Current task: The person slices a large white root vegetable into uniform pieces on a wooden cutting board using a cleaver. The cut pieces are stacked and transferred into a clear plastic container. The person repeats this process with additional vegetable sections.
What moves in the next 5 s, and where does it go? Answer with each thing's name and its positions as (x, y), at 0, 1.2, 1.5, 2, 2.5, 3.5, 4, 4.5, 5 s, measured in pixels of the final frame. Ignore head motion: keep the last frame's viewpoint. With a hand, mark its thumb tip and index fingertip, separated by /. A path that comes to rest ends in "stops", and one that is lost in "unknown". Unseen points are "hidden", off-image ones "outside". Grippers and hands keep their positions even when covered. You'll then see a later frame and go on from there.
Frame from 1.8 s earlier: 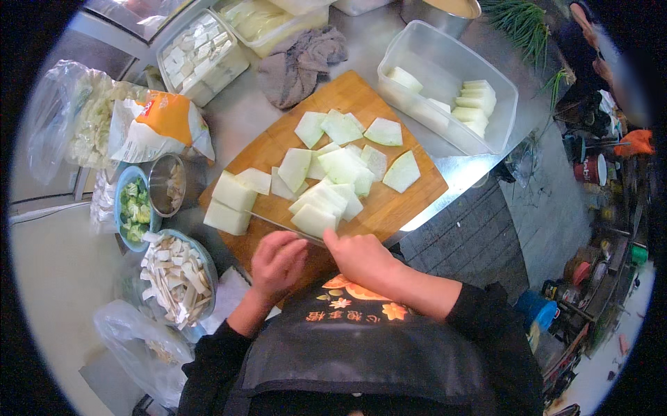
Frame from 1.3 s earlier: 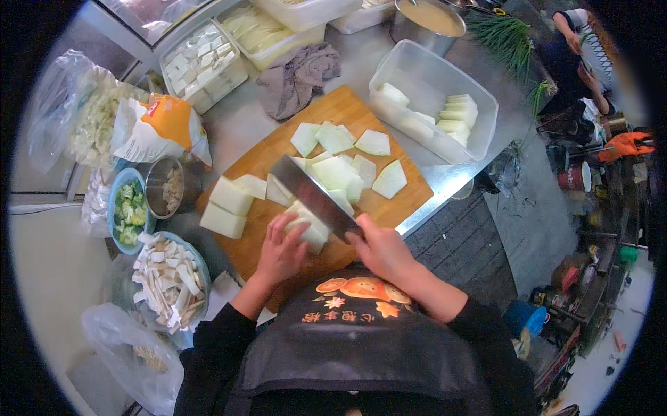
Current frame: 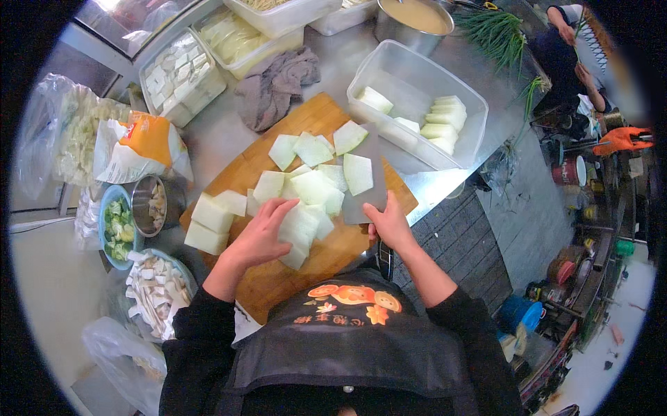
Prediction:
stack of white vegetable slices: (297, 233) (298, 246) (299, 255) (299, 253) (298, 242) (303, 259) (302, 259) (300, 257) (300, 254)
left hand: (285, 245)/(296, 201) (289, 260)/(291, 232) (288, 268)/(288, 242) (288, 270)/(289, 245) (289, 259)/(286, 221) (300, 275)/(285, 231) (302, 272)/(280, 228) stops
right hand: (365, 205)/(373, 198) (326, 224)/(323, 210) (307, 208)/(312, 187) (310, 237)/(312, 226) (317, 220)/(318, 201) (317, 228)/(318, 207) (318, 241)/(313, 236) (305, 226)/(305, 215) (300, 233)/(301, 228)

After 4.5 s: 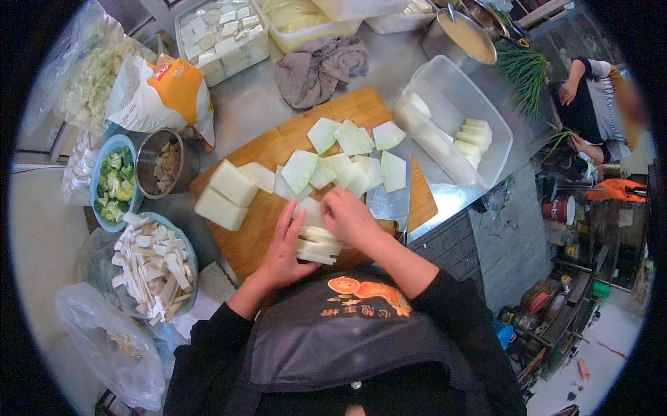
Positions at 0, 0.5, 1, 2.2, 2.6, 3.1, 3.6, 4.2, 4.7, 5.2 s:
left hand: (316, 259)/(305, 210) (314, 260)/(305, 208) (325, 262)/(322, 222) (271, 176)/(281, 169) (280, 185)/(292, 174) (292, 184)/(290, 171) (305, 198)/(306, 188) (311, 186)/(318, 170) (291, 206)/(307, 195) (295, 210)/(309, 204)
right hand: (326, 215)/(328, 204) (323, 221)/(322, 216) (318, 228)/(317, 207) (331, 213)/(325, 209) (332, 216)/(324, 210) (333, 222)/(323, 214) (362, 182)/(365, 165) (345, 178)/(353, 163) (337, 180)/(336, 168) (334, 188)/(332, 176)

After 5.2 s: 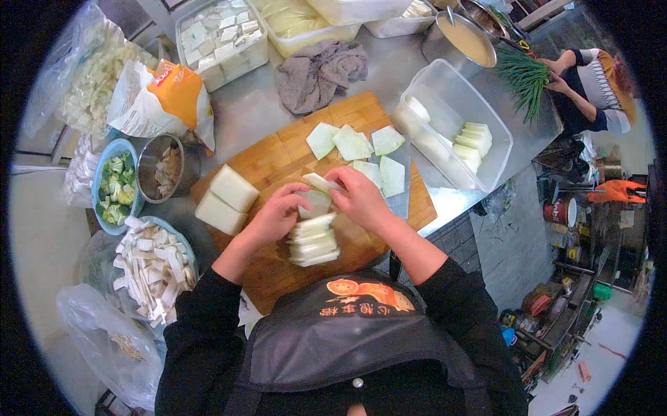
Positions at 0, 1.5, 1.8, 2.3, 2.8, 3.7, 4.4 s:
white vegetable slice: (392, 176) (392, 176) (392, 176) (392, 176) (392, 176) (390, 174) (378, 148)
left hand: (295, 214)/(308, 208) (313, 213)/(321, 209) (309, 210)/(320, 209) (297, 196)/(299, 178) (288, 189)/(295, 175) (299, 189)/(298, 174) (299, 186)/(296, 180)
right hand: (333, 193)/(331, 180) (350, 190)/(360, 166) (348, 188)/(357, 165) (315, 194)/(307, 176) (329, 194)/(314, 186) (385, 183)/(404, 163) (392, 151)/(383, 132)

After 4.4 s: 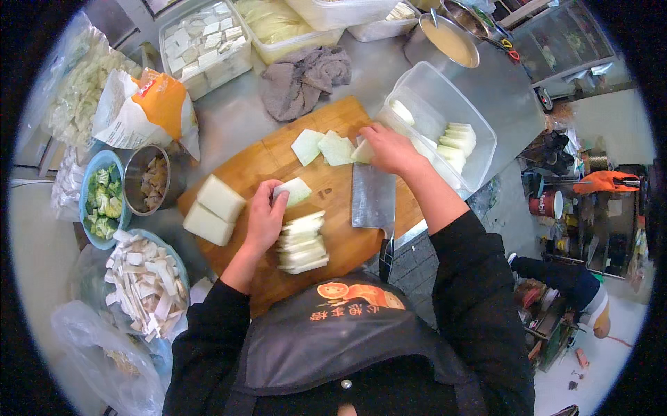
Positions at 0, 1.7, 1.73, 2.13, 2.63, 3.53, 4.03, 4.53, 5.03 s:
white vegetable slice: (306, 147) (306, 147) (306, 147) (306, 147) (309, 143) (309, 200) hidden hidden hidden
small pile of white vegetable slices: (337, 149) (337, 149) (337, 149) (331, 147) (329, 148) (334, 155) (295, 202) hidden hidden
left hand: (285, 193)/(282, 187) (284, 196)/(289, 191) (287, 202)/(291, 196) (292, 207)/(291, 201) (309, 152)/(298, 135) (296, 205)/(304, 196) (275, 207)/(282, 187) (296, 216)/(286, 186) (298, 217)/(285, 187)
right hand: (376, 154)/(366, 136) (312, 209)/(309, 195) (312, 205)/(310, 190) (339, 164)/(343, 143) (338, 164)/(344, 148) (347, 156)/(346, 139) (311, 197)/(309, 193) (304, 197)/(296, 183) (310, 198)/(305, 177)

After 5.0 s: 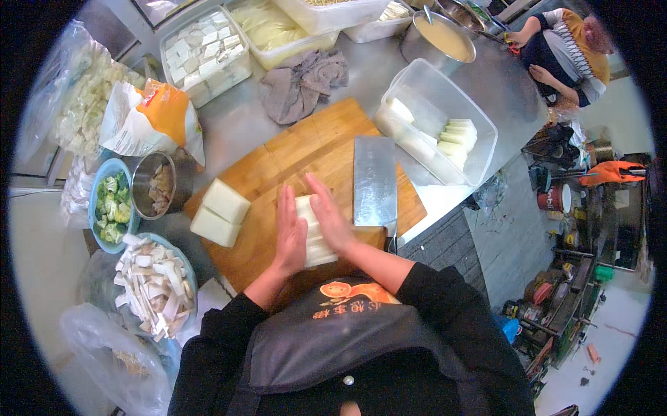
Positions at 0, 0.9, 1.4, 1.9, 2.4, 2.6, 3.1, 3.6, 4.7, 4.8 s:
stack of white vegetable slices: (314, 232) (309, 227) (311, 224) (308, 226) (307, 226) (308, 225) (295, 209) (292, 211) (278, 222) (278, 224)
left hand: (302, 217)/(288, 188) (297, 224)/(286, 196) (311, 225)/(286, 193) (297, 222)/(284, 195) (295, 223)/(281, 197) (304, 251)/(275, 212) (281, 238)/(256, 203) (275, 219)/(283, 215) (267, 218)/(275, 211) (267, 220)/(273, 213)
right hand: (313, 197)/(307, 177) (315, 208)/(318, 181) (326, 203)/(328, 178) (321, 222)/(322, 192) (315, 222)/(322, 191) (320, 216)/(322, 187) (304, 186)/(313, 178) (297, 180)/(305, 176) (285, 194)/(294, 190) (282, 195)/(291, 189)

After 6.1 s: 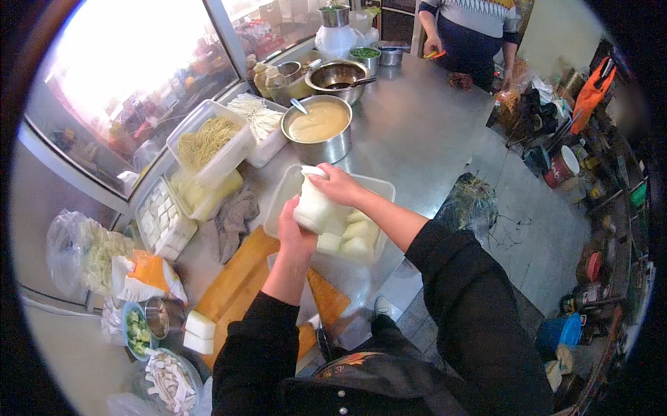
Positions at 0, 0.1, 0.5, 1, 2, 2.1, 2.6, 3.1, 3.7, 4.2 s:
stack of white vegetable slices: (317, 203) (321, 202) (322, 211) (323, 224) (323, 231) (323, 230) (331, 218) (331, 218) (325, 215) (325, 215)
left hand: (292, 199)/(301, 193) (300, 196)/(310, 191) (310, 200)/(318, 199) (315, 225)/(305, 213) (333, 214)/(330, 199) (327, 210)/(324, 192) (321, 192)/(325, 181) (325, 232)/(323, 198) (293, 251)/(282, 232) (220, 331)/(189, 316)
right hand: (306, 180)/(315, 169) (315, 178)/(320, 168) (328, 193)/(323, 183) (361, 181)/(357, 172) (363, 178)/(360, 171) (360, 178)/(358, 171) (357, 187)/(353, 178) (360, 189)/(355, 184) (364, 190)/(359, 187) (311, 293)/(305, 282)

